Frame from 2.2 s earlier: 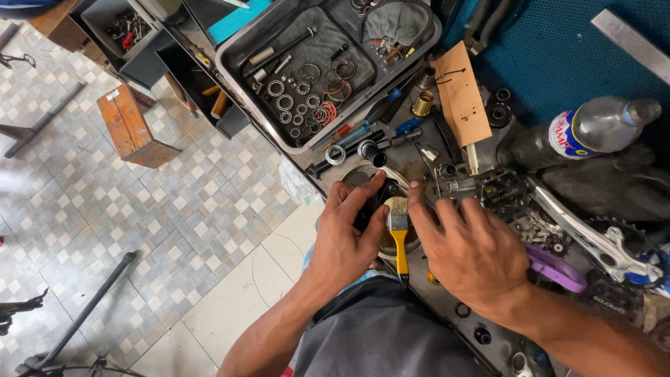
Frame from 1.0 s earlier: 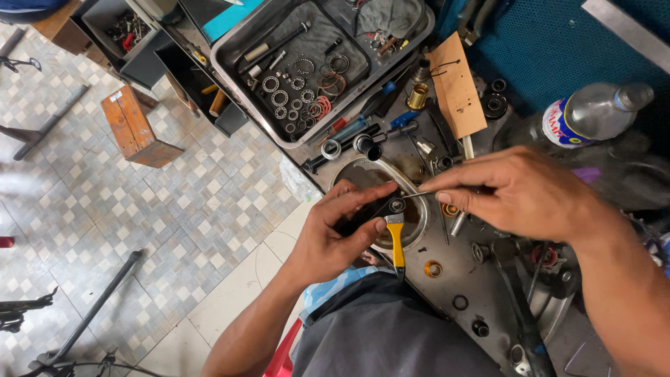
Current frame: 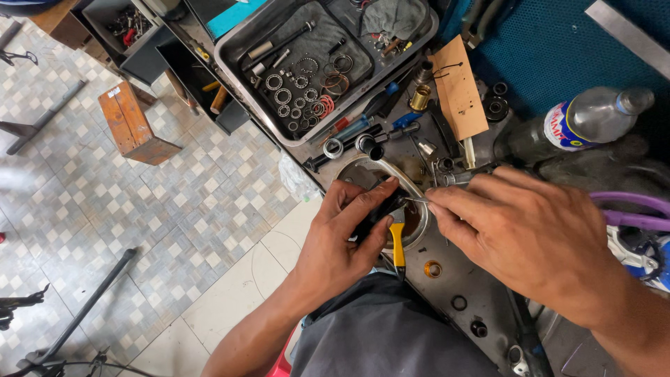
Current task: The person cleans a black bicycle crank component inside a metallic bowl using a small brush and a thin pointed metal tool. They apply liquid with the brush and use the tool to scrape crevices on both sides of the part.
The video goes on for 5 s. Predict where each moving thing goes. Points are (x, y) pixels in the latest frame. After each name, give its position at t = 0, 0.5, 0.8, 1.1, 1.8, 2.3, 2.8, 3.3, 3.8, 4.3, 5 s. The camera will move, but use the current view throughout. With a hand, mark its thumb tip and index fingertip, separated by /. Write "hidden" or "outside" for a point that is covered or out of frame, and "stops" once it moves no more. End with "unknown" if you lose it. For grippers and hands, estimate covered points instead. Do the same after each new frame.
black bicycle linkage with bearings: (373, 215) (374, 213) (374, 213) (374, 212) (378, 213) (373, 212) (368, 211) (367, 212) (364, 213) stops
purple-handled scissors: (555, 207) (546, 220) (536, 216) (520, 202) (483, 199) (468, 203) (451, 193) (431, 214) (425, 201) (475, 226) (484, 230)
left hand: (388, 223)/(393, 182) (388, 220)/(391, 178) (385, 221)/(388, 181) (385, 224)/(389, 186) (386, 226)/(396, 191) (385, 221)/(391, 187) (380, 220)/(381, 188) (381, 234)/(369, 185) (364, 215)/(360, 187) (376, 216)/(362, 201) (374, 215)/(364, 202)
right hand: (439, 221)/(440, 192) (432, 228)/(425, 191) (428, 224)/(424, 195) (427, 210)/(425, 193) (431, 213)/(421, 195) (404, 225)/(410, 193) (417, 188)/(412, 181) (387, 206)/(392, 197) (394, 193)/(399, 181) (405, 214)/(402, 194) (400, 214)/(401, 197)

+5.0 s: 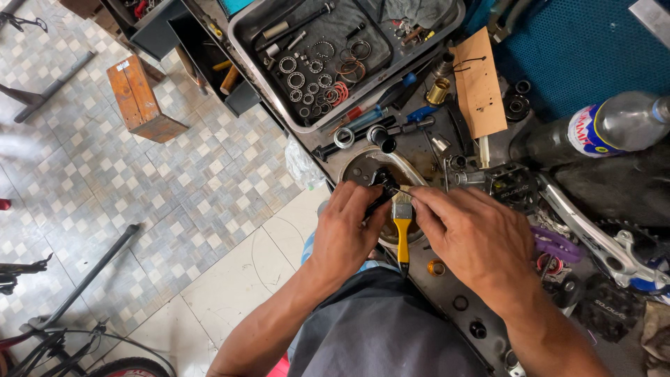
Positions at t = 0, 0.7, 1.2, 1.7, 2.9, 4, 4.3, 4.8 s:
black bicycle linkage with bearings: (375, 200) (378, 202) (383, 202) (394, 208) (399, 215) (399, 205) (405, 202) (401, 215)
purple-handled scissors: (502, 227) (500, 229) (503, 234) (510, 229) (509, 229) (522, 248) (527, 257) (509, 227)
left hand: (388, 206)/(379, 192) (388, 210)/(383, 195) (392, 211)/(389, 193) (401, 219)/(395, 201) (409, 224)/(403, 201) (403, 218)/(399, 195) (404, 224)/(401, 208) (412, 226)/(407, 201)
right hand: (416, 206)/(417, 189) (422, 208)/(416, 183) (430, 212)/(420, 182) (445, 209)/(443, 189) (442, 208)/(432, 183) (440, 218)/(427, 188) (443, 227)/(432, 196) (434, 200)/(430, 175)

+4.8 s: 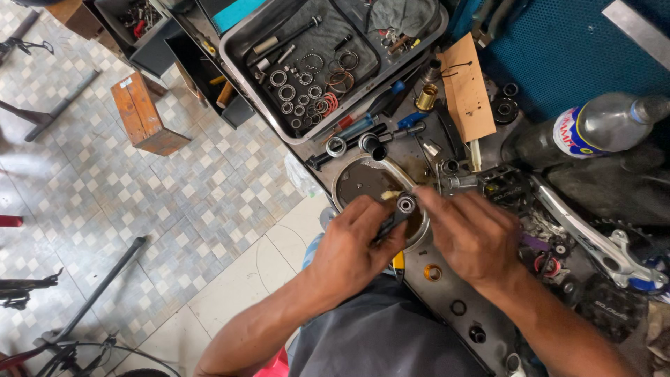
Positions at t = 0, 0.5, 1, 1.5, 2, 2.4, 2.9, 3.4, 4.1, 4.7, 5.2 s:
black bicycle linkage with bearings: (390, 221) (379, 205) (379, 224) (373, 239) (378, 244) (381, 240) (377, 230) (373, 236) (369, 241) (378, 229) (371, 217)
purple-handled scissors: (497, 229) (486, 207) (506, 228) (506, 235) (501, 235) (500, 234) (501, 221) (501, 224) (502, 223) (497, 240) (507, 256)
left hand: (402, 231)/(395, 206) (400, 212)/(374, 209) (396, 208)/(377, 203) (386, 214)/(371, 183) (399, 232)/(384, 177) (402, 240)/(391, 176) (396, 222)/(386, 182) (389, 220)/(397, 185) (380, 223)/(399, 187) (389, 211)/(386, 183) (393, 208)/(378, 183)
right hand: (424, 204)/(419, 180) (446, 200)/(435, 181) (440, 208)/(444, 192) (431, 220)/(434, 204) (433, 220)/(439, 204) (439, 219)/(443, 204) (445, 206)/(449, 186) (447, 207)/(453, 187) (450, 208)/(452, 188) (419, 219)/(420, 200) (415, 225)/(415, 204)

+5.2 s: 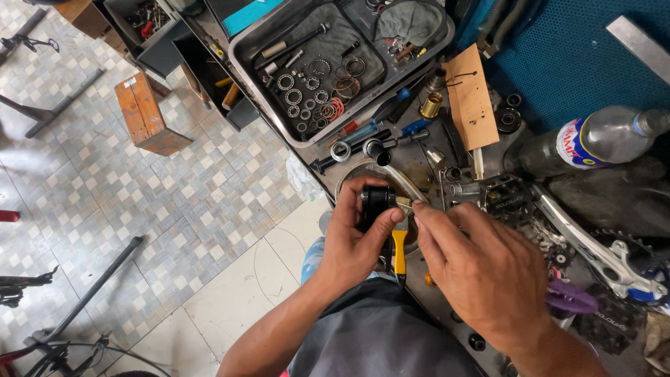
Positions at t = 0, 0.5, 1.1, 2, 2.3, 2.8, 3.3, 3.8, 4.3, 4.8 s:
black bicycle linkage with bearings: (377, 220) (379, 226) (382, 241) (368, 255) (376, 252) (386, 244) (385, 240) (381, 253) (389, 254) (393, 250)
purple-handled scissors: (513, 262) (498, 243) (480, 245) (513, 241) (533, 259) (528, 275) (504, 269) (480, 263) (507, 277) (508, 283)
left hand: (399, 211)/(385, 187) (397, 213)/(385, 191) (396, 222)/(397, 202) (364, 202)/(398, 200) (370, 199)/(397, 196) (379, 204)/(392, 193) (378, 202)/(391, 195) (370, 204)/(392, 206) (377, 206)/(390, 208) (379, 206)/(386, 209)
right hand: (421, 229)/(423, 208) (417, 222)/(417, 202) (420, 229)/(419, 208) (438, 241)/(427, 217) (428, 250)/(417, 215) (420, 244)/(413, 212) (418, 236)/(409, 211) (405, 239)/(396, 211) (428, 249)/(419, 220) (425, 252)/(412, 220)

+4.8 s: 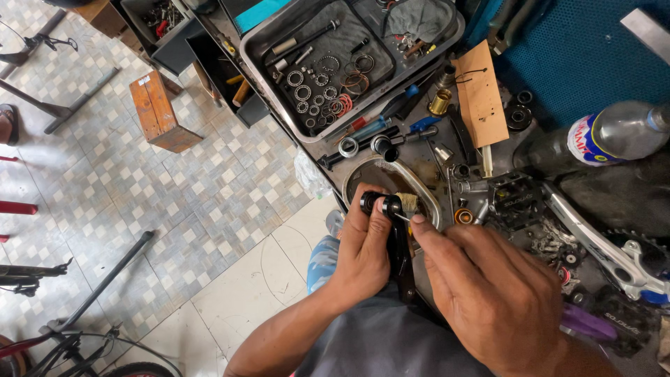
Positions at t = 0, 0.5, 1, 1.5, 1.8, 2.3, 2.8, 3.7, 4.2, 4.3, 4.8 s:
black bicycle linkage with bearings: (398, 248) (398, 248) (399, 252) (404, 274) (393, 265) (382, 227) (387, 218) (386, 207) stops
purple-handled scissors: (513, 282) (496, 275) (485, 267) (453, 238) (453, 255) (459, 259) (459, 234) (469, 214) (469, 216) (469, 215) (460, 208)
small dark bearing seal ring: hidden hidden hidden (420, 203) (432, 213) (440, 211) (428, 205) (423, 195) (422, 191) (422, 191) (416, 188)
left hand: (384, 204)/(391, 207) (384, 204)/(389, 204) (389, 208)/(397, 212) (396, 224)/(417, 229) (388, 218)/(405, 224) (413, 218)/(386, 187) (420, 212)/(389, 182) (418, 202)/(387, 176) (408, 192)/(382, 170) (409, 192)/(383, 170) (406, 188)/(375, 170)
right hand: (429, 250)/(417, 217) (419, 239)/(406, 209) (414, 232)/(404, 208) (425, 222)/(429, 208) (442, 227)/(434, 208) (450, 220)/(440, 209) (436, 217)/(438, 206) (431, 200)/(433, 198) (436, 191)/(432, 190) (436, 191)/(433, 191) (424, 189)/(432, 185)

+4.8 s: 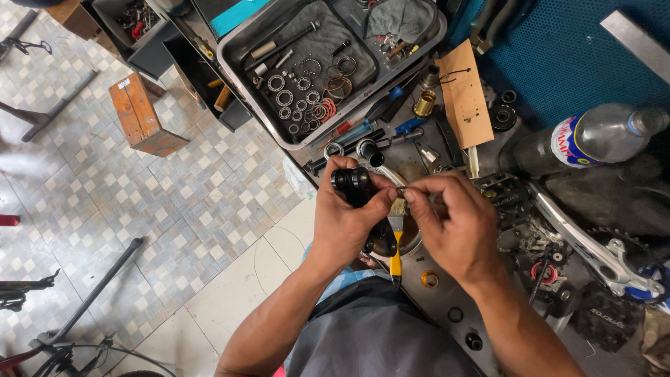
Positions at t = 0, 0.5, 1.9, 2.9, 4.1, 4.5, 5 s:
black bicycle linkage with bearings: (368, 209) (369, 209) (334, 209) (360, 209) (363, 204) stops
purple-handled scissors: (445, 212) (445, 214) (414, 193) (406, 198) (432, 229) (421, 247) (423, 249)
left hand: (391, 192)/(360, 175) (390, 190)/(361, 175) (349, 191)/(348, 175) (366, 209)/(372, 164) (368, 213)/(364, 168) (372, 221)/(370, 173) (373, 223)/(372, 175)
right hand: (409, 193)/(417, 189) (409, 194)/(412, 198) (389, 184)/(381, 175) (386, 195)/(381, 173) (406, 214)/(400, 203) (390, 218)/(385, 215) (390, 222)/(384, 224)

